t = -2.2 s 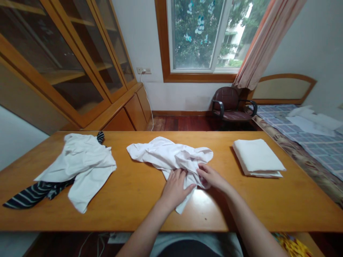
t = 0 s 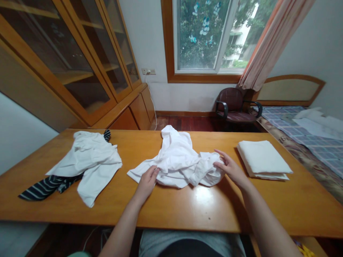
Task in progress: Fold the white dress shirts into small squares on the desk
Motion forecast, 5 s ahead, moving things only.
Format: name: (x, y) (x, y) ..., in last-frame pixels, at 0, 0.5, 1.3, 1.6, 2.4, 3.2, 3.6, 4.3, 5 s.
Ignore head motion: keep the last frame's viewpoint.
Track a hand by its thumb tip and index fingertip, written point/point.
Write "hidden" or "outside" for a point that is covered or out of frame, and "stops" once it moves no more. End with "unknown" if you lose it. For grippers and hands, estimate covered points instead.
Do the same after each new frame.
white dress shirt: (178, 161) (182, 163) (185, 181) (185, 182) (182, 179) (183, 179) (184, 181) stops
left hand: (158, 169)/(161, 171) (155, 159)/(155, 166) (153, 144)/(154, 137) (156, 167)/(155, 164) (153, 154)/(154, 150) (168, 139)/(168, 139) (178, 145)/(181, 144) (180, 149)/(184, 144) (179, 151)/(183, 151)
right hand: (214, 162)/(214, 151) (218, 162)/(216, 151) (212, 150)/(214, 140) (210, 182)/(208, 173) (206, 153)/(205, 153) (197, 153)/(195, 152) (194, 157)/(194, 155) (191, 146)/(189, 147) (187, 153)/(186, 151)

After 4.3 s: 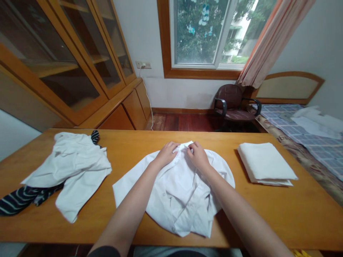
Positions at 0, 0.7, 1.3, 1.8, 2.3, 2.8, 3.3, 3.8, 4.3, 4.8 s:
left hand: (177, 152)/(182, 146) (176, 155)/(180, 154) (177, 158)/(180, 154) (178, 159)/(178, 159) (177, 160)/(178, 159) (178, 155)/(179, 156) (176, 153)/(178, 153) (172, 157)/(176, 152) (174, 157)/(176, 156) (172, 160)/(177, 158)
right hand: (189, 149)/(187, 149) (185, 155)/(183, 154) (185, 155)/(183, 155) (184, 152)/(183, 155) (184, 153)/(182, 155) (183, 152)/(183, 154) (183, 151)/(182, 153) (185, 151)/(182, 149) (182, 158)/(176, 152) (183, 157)/(182, 156)

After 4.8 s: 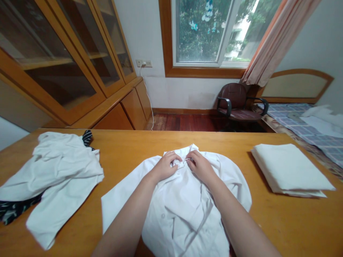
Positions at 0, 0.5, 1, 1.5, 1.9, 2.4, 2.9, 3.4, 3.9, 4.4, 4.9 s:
left hand: (175, 165)/(181, 163) (180, 162)/(181, 162) (180, 160)/(180, 157) (180, 160)/(180, 159) stops

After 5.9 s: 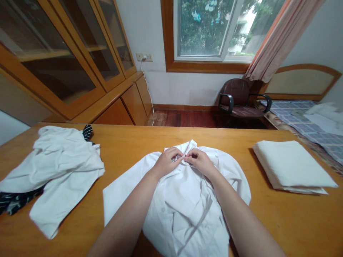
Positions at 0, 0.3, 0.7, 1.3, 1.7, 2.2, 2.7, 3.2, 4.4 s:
white dress shirt: (184, 195) (184, 195) (184, 194) (184, 195) (185, 195) (186, 194) (183, 189) (183, 189) (170, 185)
left hand: (184, 158)/(183, 159) (182, 157)/(182, 158) (176, 151)/(179, 150) (175, 149)/(176, 146) (172, 145)/(173, 145) (169, 143)/(171, 142) (172, 148)/(174, 141) (176, 159)/(182, 150) (172, 187)/(177, 190)
right hand: (185, 158)/(187, 159) (185, 158)/(186, 159) (187, 155)/(188, 155) (193, 150)/(191, 149) (194, 158)/(196, 160) (225, 171)/(228, 158) (245, 152)/(248, 153) (244, 132)/(246, 132) (254, 159)/(244, 156)

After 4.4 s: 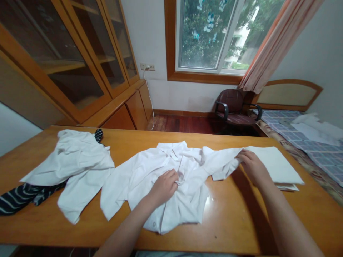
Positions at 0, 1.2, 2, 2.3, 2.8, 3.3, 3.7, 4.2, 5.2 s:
white dress shirt: (171, 182) (172, 183) (181, 180) (184, 172) (191, 170) (196, 170) (191, 170) (184, 171) (192, 161)
left hand: (173, 183)/(178, 185) (137, 162)/(141, 156) (143, 151)/(141, 154) (150, 166)/(146, 156) (148, 179)/(145, 178) (138, 168)/(140, 168) (123, 153)/(126, 153) (120, 151)/(121, 153) (159, 166)/(153, 167)
right hand: (241, 161)/(234, 159) (180, 192)/(173, 193) (170, 206)/(167, 189) (173, 187)/(171, 186) (185, 171)/(183, 175) (197, 168)/(198, 178) (191, 172)/(190, 180) (190, 174)/(187, 171) (203, 164)/(200, 160)

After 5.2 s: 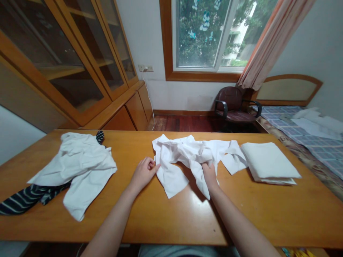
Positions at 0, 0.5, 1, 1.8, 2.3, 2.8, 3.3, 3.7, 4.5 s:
white dress shirt: (191, 158) (191, 166) (192, 179) (189, 183) (188, 183) (187, 178) (187, 179) stops
left hand: (158, 165)/(153, 166) (123, 154)/(126, 150) (150, 151)/(154, 151) (163, 170)/(158, 175) (176, 160)/(180, 160) (182, 170)/(183, 167) (179, 179)/(179, 183) (179, 171)/(178, 175) (175, 163)/(176, 164)
right hand: (202, 161)/(199, 158) (195, 180)/(193, 181) (194, 182)/(187, 180) (193, 160)/(193, 164) (197, 159)/(193, 156) (189, 172)/(191, 172) (197, 170)/(196, 171) (192, 177)/(195, 181) (185, 168)/(186, 166)

